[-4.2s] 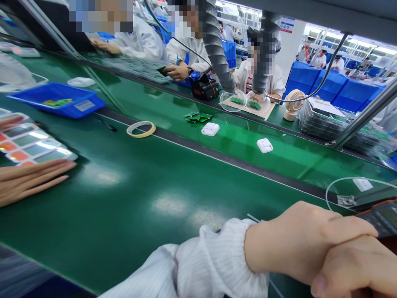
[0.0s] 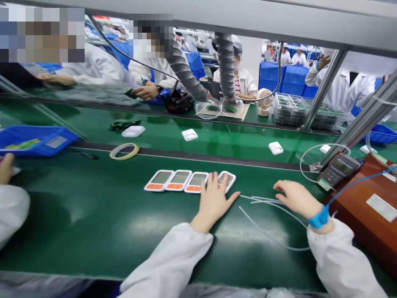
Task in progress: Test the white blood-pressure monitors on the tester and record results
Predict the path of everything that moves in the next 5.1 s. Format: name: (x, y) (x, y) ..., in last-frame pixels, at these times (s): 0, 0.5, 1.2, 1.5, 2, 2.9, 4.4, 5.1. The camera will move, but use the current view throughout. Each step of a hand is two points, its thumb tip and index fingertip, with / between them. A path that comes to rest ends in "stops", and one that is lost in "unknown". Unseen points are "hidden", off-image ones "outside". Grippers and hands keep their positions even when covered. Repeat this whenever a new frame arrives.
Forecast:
white and orange blood-pressure monitor: (227, 180) (254, 175) (262, 185) (262, 185) (264, 187) (264, 189) (268, 185) (269, 185)
translucent air tube: (273, 201) (307, 206) (297, 193) (296, 192) (297, 194) (298, 196) (301, 195) (302, 195)
left hand: (235, 192)/(226, 176) (254, 175)/(251, 166) (262, 183)/(266, 177) (262, 183)/(267, 178) (264, 184)/(269, 179) (264, 184)/(269, 180) (272, 192)/(267, 176) (272, 192)/(267, 176)
right hand: (278, 193)/(274, 189) (268, 199)/(268, 202) (273, 188)/(267, 185) (269, 189)/(267, 191) (269, 190)/(268, 194) (269, 190)/(268, 194) (273, 187)/(272, 177) (273, 187)/(272, 176)

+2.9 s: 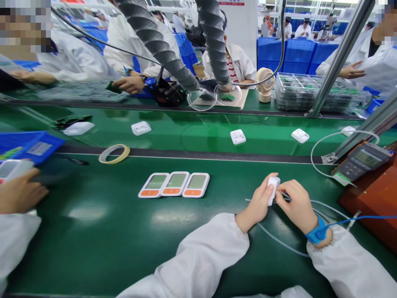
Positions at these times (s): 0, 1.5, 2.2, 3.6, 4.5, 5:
white and orange blood-pressure monitor: (273, 190) (277, 182) (278, 182) (278, 182) (303, 167) (303, 167)
translucent air tube: (319, 203) (318, 196) (318, 194) (318, 196) (316, 205) (316, 205)
translucent air tube: hidden hidden hidden hidden (266, 199) (260, 190)
left hand: (272, 183)/(276, 175) (282, 192)/(274, 171) (282, 192)/(275, 171) (283, 193)/(274, 171) (272, 182)/(270, 185) unknown
right hand: (278, 189)/(277, 193) (282, 184)/(280, 171) (283, 184)/(280, 171) (283, 183)/(280, 171) (267, 204)/(269, 199) (269, 194)/(266, 191)

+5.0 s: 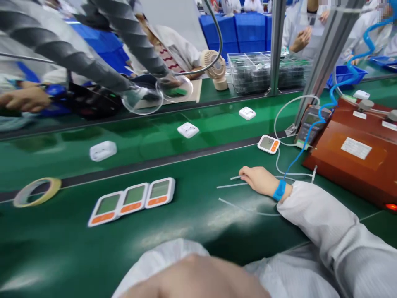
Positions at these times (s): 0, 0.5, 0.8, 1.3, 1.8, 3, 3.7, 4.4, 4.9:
white and orange blood-pressure monitor: (160, 192) (160, 192) (160, 189) (232, 169) (239, 172) (239, 174) (239, 174) (239, 171) (243, 166)
translucent air tube: (236, 178) (235, 179) (242, 178) (250, 168) (250, 171) (250, 172) (248, 174) (275, 175) (279, 177)
right hand: (241, 178)/(238, 177) (243, 181)/(235, 180) (244, 176)/(242, 176) (245, 168)/(246, 171) (245, 170)/(244, 173) (243, 172)/(242, 176) (242, 174)/(240, 178) (241, 176)/(243, 157) (247, 168)/(246, 154)

